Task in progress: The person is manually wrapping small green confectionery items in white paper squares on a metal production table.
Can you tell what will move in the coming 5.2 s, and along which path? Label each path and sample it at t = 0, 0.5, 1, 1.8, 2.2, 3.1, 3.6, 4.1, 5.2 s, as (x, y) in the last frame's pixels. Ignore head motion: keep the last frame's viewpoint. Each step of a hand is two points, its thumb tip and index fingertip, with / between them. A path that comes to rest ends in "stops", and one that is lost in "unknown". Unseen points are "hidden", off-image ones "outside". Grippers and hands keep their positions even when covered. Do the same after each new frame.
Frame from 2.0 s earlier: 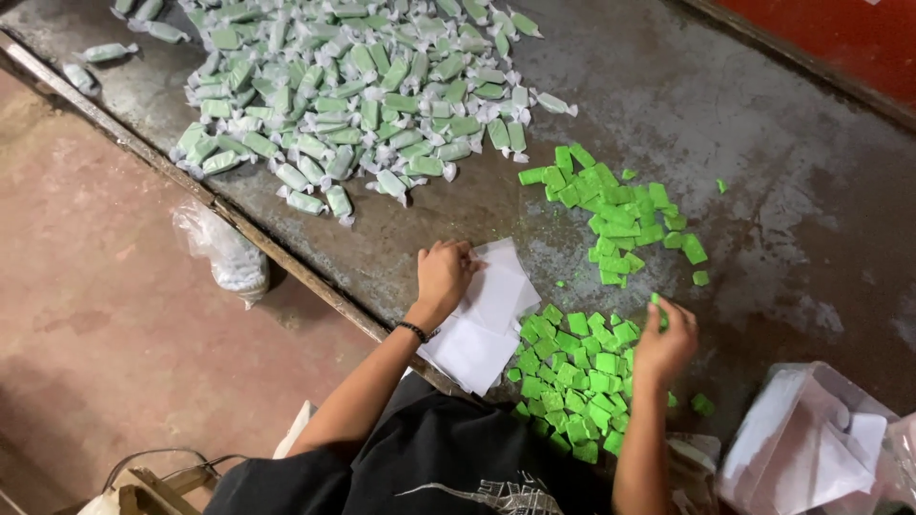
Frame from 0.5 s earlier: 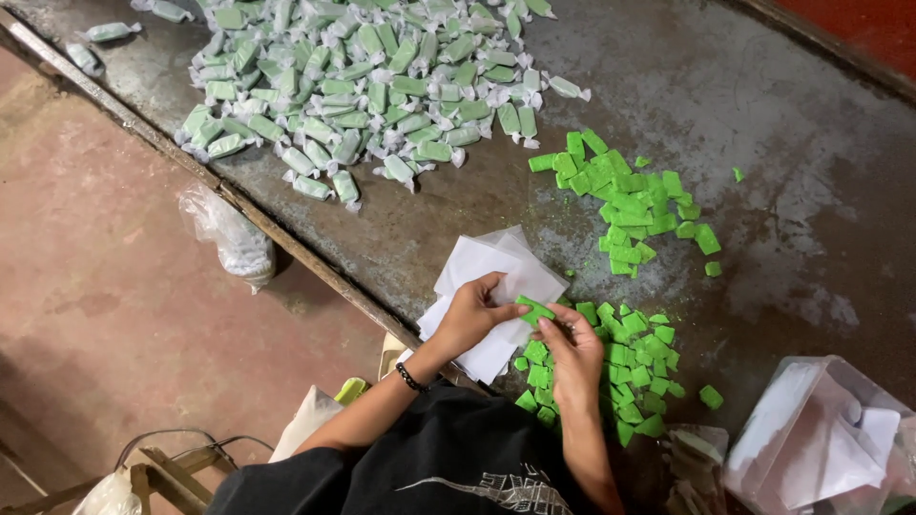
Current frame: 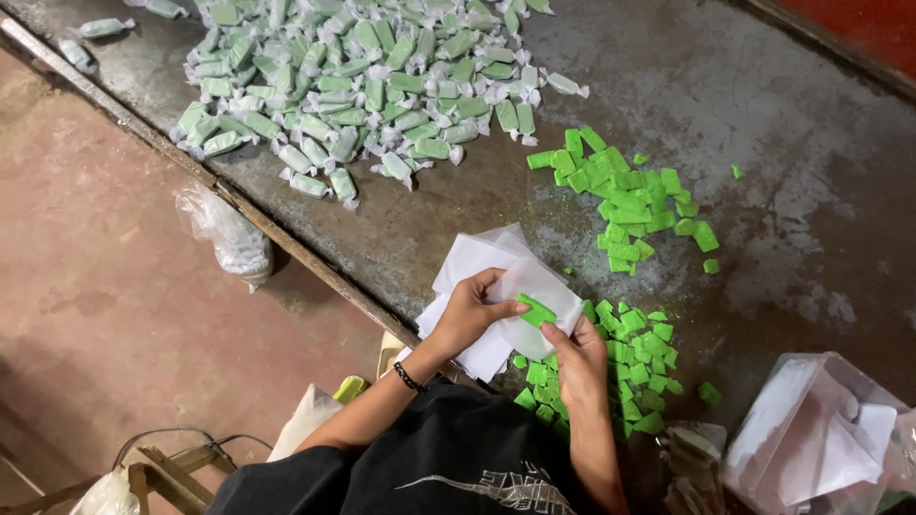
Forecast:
left hand: (529, 309)/(522, 282) (515, 296)/(504, 295) (530, 306)/(523, 259) (530, 303)/(520, 271) (536, 304)/(522, 271) (515, 319)/(537, 288) (510, 326)/(506, 315) (540, 336)/(536, 325) (522, 299)/(500, 260)
right hand: (541, 323)/(553, 312) (550, 319)/(560, 304) (545, 324)/(563, 311) (547, 320)/(554, 312) (541, 317)/(553, 307) (553, 322)/(556, 315) (554, 321)/(560, 331) (552, 330)/(548, 333) (557, 319)/(557, 324)

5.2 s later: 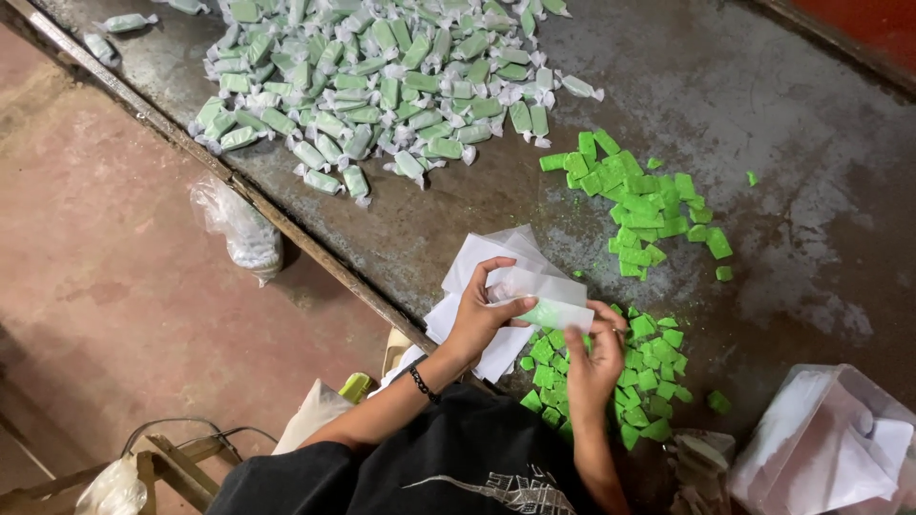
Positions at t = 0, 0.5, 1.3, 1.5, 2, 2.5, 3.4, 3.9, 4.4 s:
green candy piece: (542, 312) (547, 315) (550, 320) (562, 318) (550, 327) (541, 315) (550, 325) (542, 323) (550, 318)
white paper square: (547, 303) (547, 305) (555, 307) (570, 307) (553, 311) (547, 309) (556, 325) (546, 323) (550, 318)
left hand: (533, 302)/(512, 262) (538, 306)/(513, 257) (536, 333)/(512, 255) (515, 289)/(497, 240) (547, 321)/(550, 305) (532, 306)/(532, 299) (542, 332)/(541, 315) (533, 325)/(533, 315) (532, 317)/(536, 310)
right hand: (568, 323)/(568, 328) (552, 317)/(597, 287) (562, 324)/(609, 286) (577, 323)/(629, 288) (564, 329)/(590, 281) (614, 318)/(618, 305) (546, 339)/(555, 322) (555, 324)/(557, 314) (573, 317)/(574, 318)

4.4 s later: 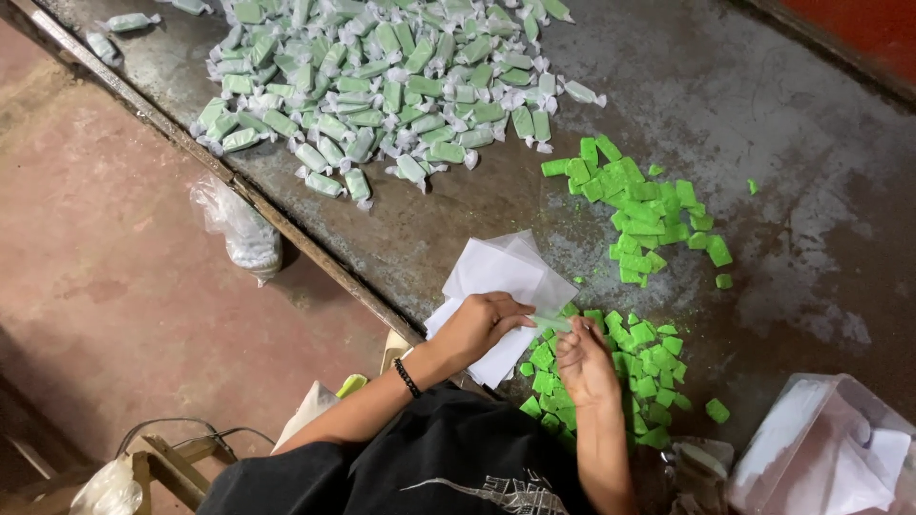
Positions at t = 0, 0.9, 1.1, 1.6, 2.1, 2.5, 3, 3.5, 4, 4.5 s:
green candy piece: hidden (636, 268) (623, 280) (554, 309) (568, 323) (564, 324) (558, 326) (561, 335) (569, 349) (564, 341)
white paper square: hidden (519, 282) (514, 277) (542, 317) (556, 326) (558, 321) (562, 327) (566, 334) (573, 340) (568, 334)
left hand: (534, 322)/(538, 316) (506, 286)/(488, 263) (489, 280)/(479, 271) (518, 313)/(530, 300) (515, 294)/(512, 255) (550, 320)/(550, 296) (546, 317)/(547, 284) (551, 324)/(553, 293) (556, 358)/(559, 355) (558, 338)/(549, 271)
right hand: (575, 322)/(576, 324) (635, 275)/(648, 254) (615, 291)/(633, 279) (552, 320)/(578, 293) (572, 338)/(584, 335) (564, 337)/(601, 303) (577, 346)/(594, 323) (569, 347)/(572, 327) (571, 357)/(570, 332) (570, 345)/(603, 299)

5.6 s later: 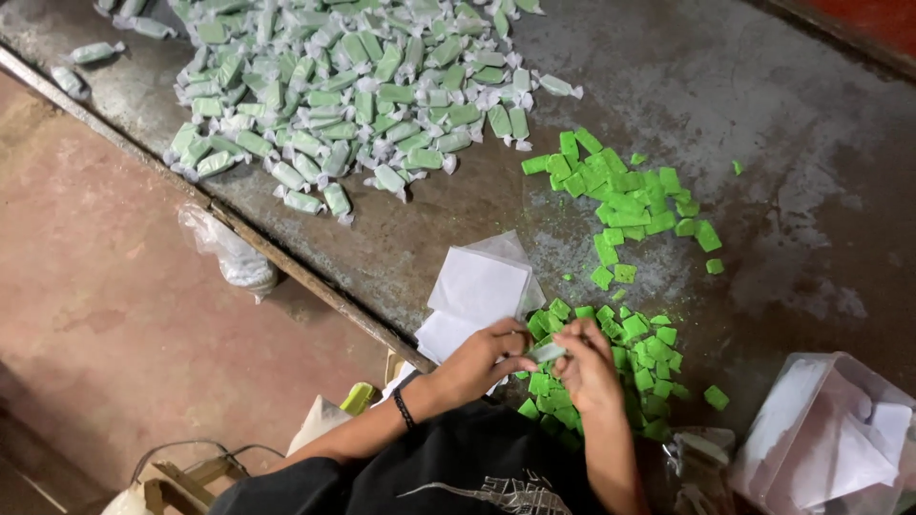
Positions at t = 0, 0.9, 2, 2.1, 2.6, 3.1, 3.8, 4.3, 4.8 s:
green candy piece: (605, 249) (595, 251) (528, 317) (525, 316) (536, 317) (540, 324) (547, 329) (548, 324) (557, 348)
white paper square: (479, 285) (473, 286) (525, 309) (523, 307) (530, 311) (542, 323) (559, 324) (557, 312) (553, 348)
left hand: (538, 367)/(518, 364) (435, 275)/(428, 249) (515, 310)/(504, 269) (514, 301)/(503, 262) (527, 315)/(518, 269) (529, 319)/(528, 286) (540, 324)/(526, 323) (522, 330)/(497, 245) (532, 345)/(542, 344)
right hand: (560, 331)/(572, 331) (596, 271)/(601, 262) (550, 317)/(553, 308) (548, 322)/(562, 303) (545, 323)/(554, 309) (547, 330)/(553, 325) (566, 334)/(554, 317) (566, 337)/(617, 288) (576, 347)/(582, 341)

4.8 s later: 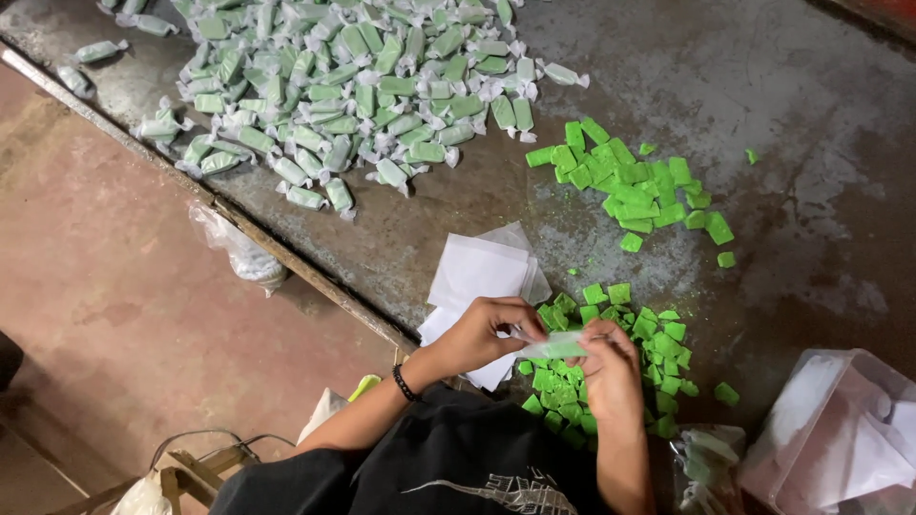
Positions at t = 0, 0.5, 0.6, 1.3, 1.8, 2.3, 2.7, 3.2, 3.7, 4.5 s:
green candy piece: (563, 345) (551, 341) (538, 335) (549, 343) (543, 334) (521, 313) outside hidden hidden hidden
white paper square: (558, 345) (562, 341) (551, 335) (552, 343) (543, 334) (527, 312) outside hidden hidden hidden
white paper square: (478, 272) (478, 272) (478, 272) (478, 272) (478, 272) (478, 272) (483, 280) (467, 260) (483, 271) (489, 297)
green candy piece: hidden hidden hidden hidden hidden hidden (639, 225) (641, 246) stops
left hand: (536, 343)/(546, 341) (542, 334)/(546, 329) (532, 327)/(535, 321) (542, 340)/(540, 331) (525, 327)/(512, 349) (469, 315)/(483, 313) (454, 269)/(438, 263) (454, 267)/(436, 254) (452, 273)/(439, 275) (482, 285)/(485, 281)
right hand: (582, 344)/(588, 338) (610, 339)/(624, 328) (654, 326)/(666, 326) (561, 344)/(571, 343) (573, 329)/(574, 329) (572, 316)/(553, 325) (617, 249)/(638, 224) (613, 296)/(611, 291) (567, 319)/(580, 306) (556, 329)/(567, 316)

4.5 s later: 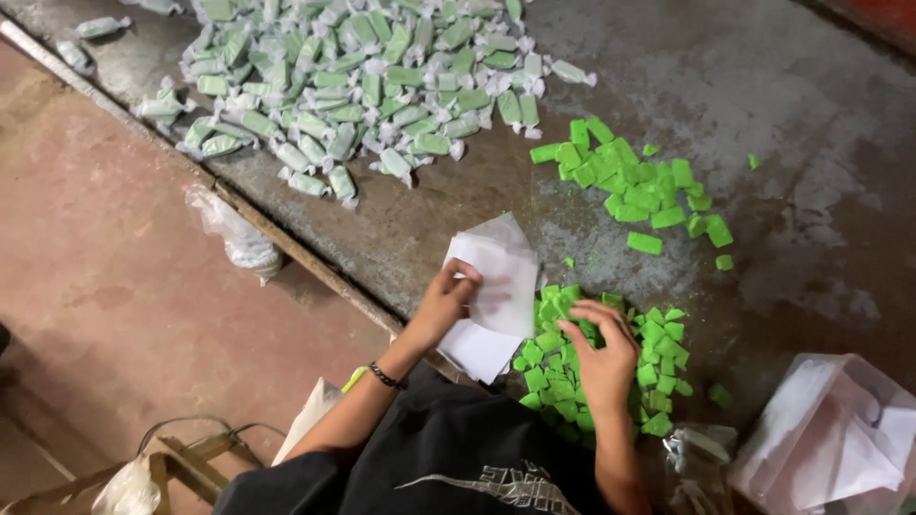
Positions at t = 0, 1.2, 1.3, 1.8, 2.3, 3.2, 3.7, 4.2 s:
green candy piece: (587, 329) (537, 319) (539, 319) (538, 332) (536, 330) (537, 346) (542, 338) (543, 335)
white paper square: (495, 286) (543, 318) (544, 319) (544, 325) (542, 320) (539, 343) (544, 338) (543, 335)
left hand: (486, 277)/(489, 272) (533, 316)/(519, 282) (535, 315)/(521, 281) (525, 346)/(551, 310) (539, 331)/(524, 323) (527, 333)/(531, 326) (529, 349)/(532, 338) (527, 343)/(534, 322)
right hand: (559, 322)/(570, 310) (554, 329)/(565, 316) (552, 329)/(564, 313) (547, 332)/(553, 325) (538, 352)/(569, 290) (548, 343)/(547, 328) (554, 350)/(553, 336) (569, 330)/(571, 327)

